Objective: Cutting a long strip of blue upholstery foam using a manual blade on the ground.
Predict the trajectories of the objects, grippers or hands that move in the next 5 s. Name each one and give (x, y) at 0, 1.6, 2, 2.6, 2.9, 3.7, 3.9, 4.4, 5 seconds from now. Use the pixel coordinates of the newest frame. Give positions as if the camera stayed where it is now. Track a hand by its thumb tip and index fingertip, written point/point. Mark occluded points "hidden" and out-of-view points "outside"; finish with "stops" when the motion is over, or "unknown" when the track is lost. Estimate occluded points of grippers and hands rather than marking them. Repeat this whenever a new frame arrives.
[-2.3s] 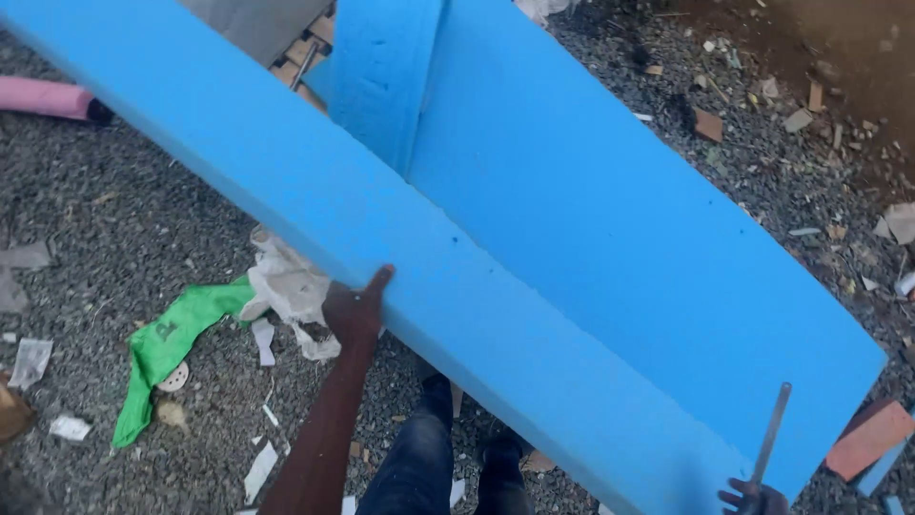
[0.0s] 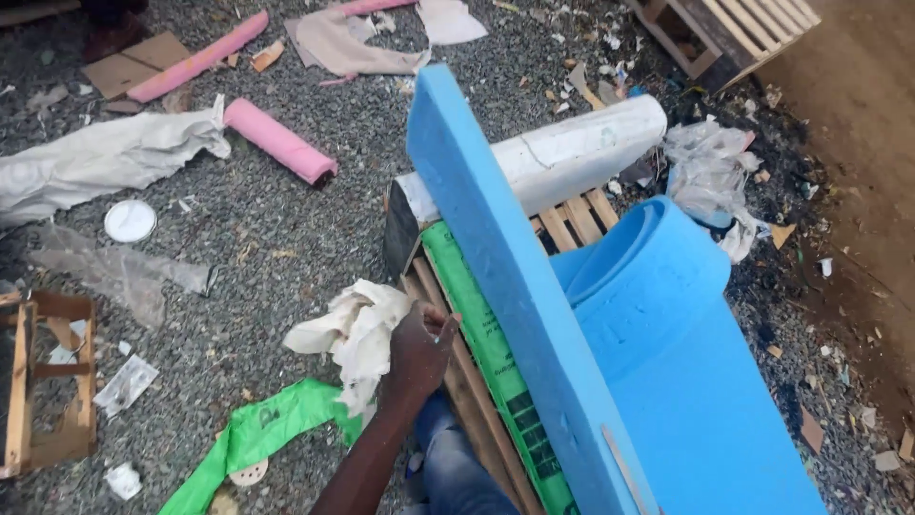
long blue foam strip: hidden (513, 314) (510, 268) (495, 226) (498, 228) (506, 247) (509, 259) (520, 274) (523, 283)
long thin metal blade: hidden hidden (618, 280) (397, 49) (404, 56) (444, 138) (439, 124) (451, 148) (479, 203)
left hand: (458, 306)/(446, 311) (434, 103)/(398, 88) (433, 80)/(401, 69) (407, 79)/(391, 71) (410, 83)/(396, 70) (418, 102)/(406, 121) (419, 114)/(415, 124) (413, 119)/(412, 127) (441, 153)/(442, 177)

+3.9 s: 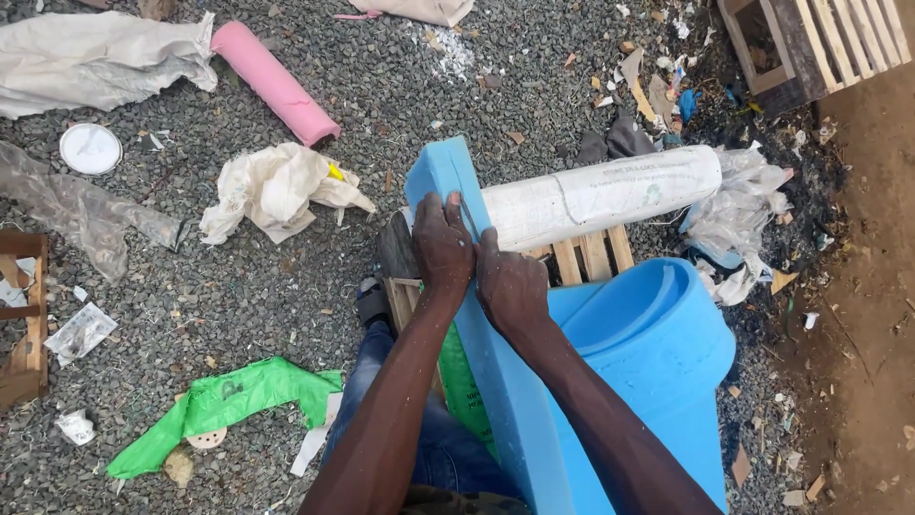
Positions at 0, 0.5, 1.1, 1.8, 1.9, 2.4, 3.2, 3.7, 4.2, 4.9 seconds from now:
long blue foam strip: (515, 401) (523, 415) (525, 442) (525, 445) (520, 440) (540, 451) (517, 499) outside outside outside
long thin metal blade: (469, 217) (476, 247) (495, 324) (511, 349) (508, 347) (533, 417) (526, 484) (524, 441) (530, 472) outside
left hand: (447, 194)/(439, 196) (438, 197)/(435, 197) (464, 258)/(459, 277) (471, 270)/(463, 268) (471, 269)/(465, 275) (507, 342)/(486, 357) (494, 376)/(474, 356) (513, 408)/(524, 398) (499, 419)/(531, 415) outside
right hand: (481, 244)/(489, 239) (493, 291)/(495, 282) (509, 354)/(508, 350) (521, 389)/(528, 385) (520, 392)/(526, 388) (542, 459)/(547, 441) outside/(538, 508) (529, 473)/(537, 465) (538, 508)/(545, 497) outside

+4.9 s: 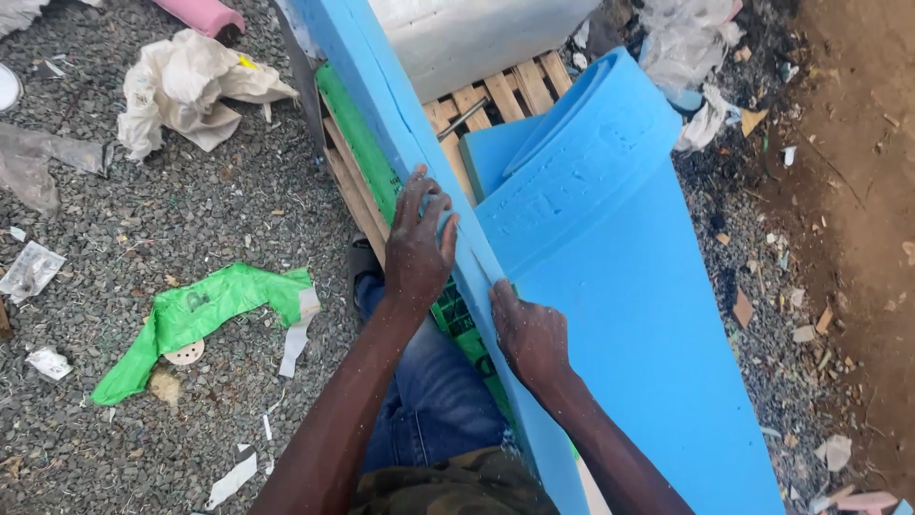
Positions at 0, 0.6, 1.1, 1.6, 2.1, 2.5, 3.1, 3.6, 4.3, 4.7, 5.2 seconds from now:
long blue foam strip: (472, 272) (493, 269) (493, 253) (492, 275) (508, 318) (523, 368) (526, 368) (551, 396) (566, 420) (562, 429) (578, 484)
long thin metal blade: (482, 272) (504, 249) (498, 237) (509, 304) (538, 359) (525, 361) (555, 400) (581, 444) (589, 477) (601, 494) outside
left hand: (455, 215)/(453, 208) (477, 209)/(487, 195) (473, 207)/(490, 192) (462, 211)/(483, 195) (448, 221)/(471, 204) (507, 310)/(497, 306) (482, 302)/(506, 286) (528, 345)/(522, 313) (558, 436)/(571, 423) (547, 431)/(567, 416) outside/(610, 512)
right hand: (498, 300)/(503, 293) (519, 284)/(526, 282) (514, 272)/(516, 272) (519, 332)/(526, 334) (551, 391)/(556, 385) (541, 391)/(539, 378) (574, 434)/(574, 420) (597, 482)/(599, 464) (608, 512)/(604, 494) outside/(621, 513) outside

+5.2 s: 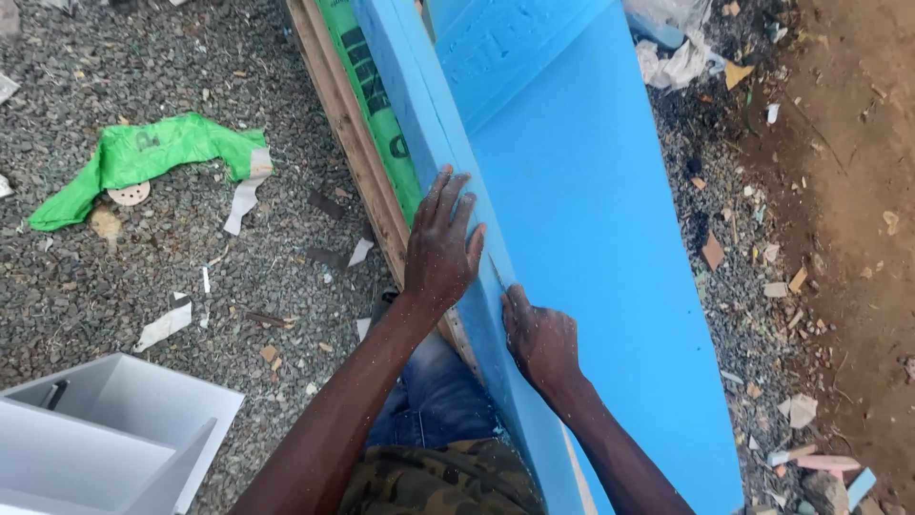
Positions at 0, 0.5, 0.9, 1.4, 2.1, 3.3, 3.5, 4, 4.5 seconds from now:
long blue foam strip: (436, 143) (445, 160) (443, 167) (445, 208) (449, 195) (487, 324) (504, 343) (516, 358) (522, 404)
long thin metal blade: (497, 273) (495, 305) (490, 301) (518, 388) (522, 382) (541, 448) (550, 465) (562, 490) outside
left hand: (476, 212)/(471, 187) (461, 228)/(474, 206) (453, 231)/(473, 206) (501, 296)/(489, 273) (495, 327)/(510, 310) (533, 409)/(535, 390) (528, 409)/(541, 390) (507, 410)/(550, 392) (563, 496)/(564, 483)
right hand: (505, 299)/(512, 294) (505, 339)/(509, 327) (498, 332)/(505, 330) (528, 419)/(536, 410) (529, 419)/(534, 411) (547, 471)/(551, 462) (562, 503)/(562, 489) outside/(575, 513) outside

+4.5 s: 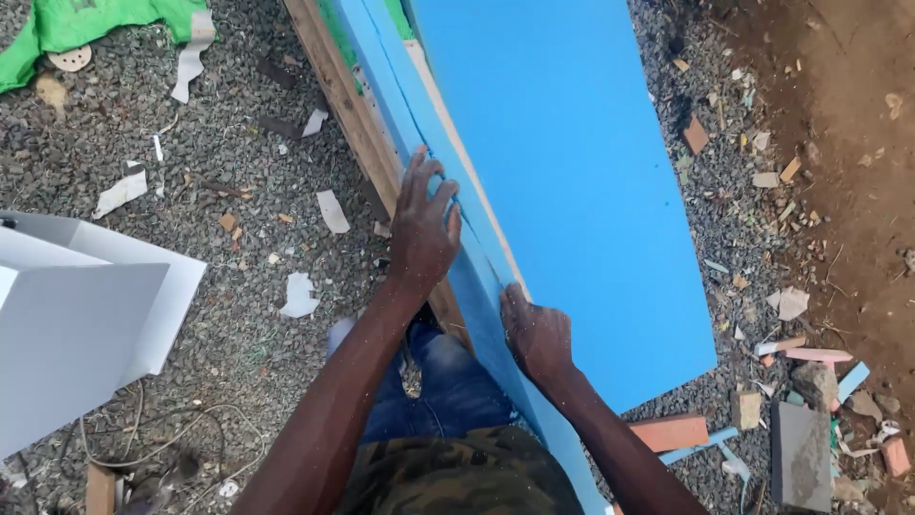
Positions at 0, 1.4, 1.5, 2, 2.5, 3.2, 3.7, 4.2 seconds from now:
long blue foam strip: (389, 79) (405, 153) (410, 165) (415, 170) (420, 179) (422, 182) (433, 189) (441, 199)
long thin metal blade: (495, 275) (514, 364) (502, 346) (511, 399) (527, 438) (525, 467) (534, 494) (543, 508)
left hand: (453, 209)/(452, 191) (487, 301)/(480, 275) (483, 303)/(482, 277) (453, 298)/(485, 276) (462, 298)/(482, 275) (478, 367)/(504, 334) (486, 366)/(508, 330) (487, 369)/(510, 333)
right hand: (502, 309)/(510, 301) (517, 389)/(524, 385) (510, 374)/(517, 372) (515, 425)/(522, 418) (528, 470)/(534, 455) (528, 501)/(535, 482) outside outside

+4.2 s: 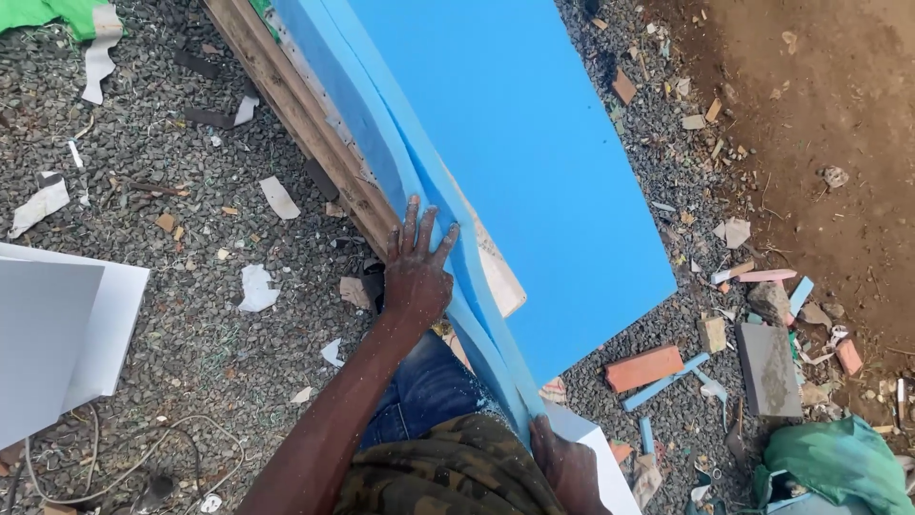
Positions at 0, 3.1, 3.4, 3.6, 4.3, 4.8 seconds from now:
long blue foam strip: (365, 93) outside outside outside outside (353, 64)
long thin metal blade: (525, 408) hidden (542, 250) (537, 210) (375, 347) (490, 415)
left hand: (444, 270)/(459, 225) outside outside outside (314, 90)/(361, 86) (310, 146)/(357, 98)

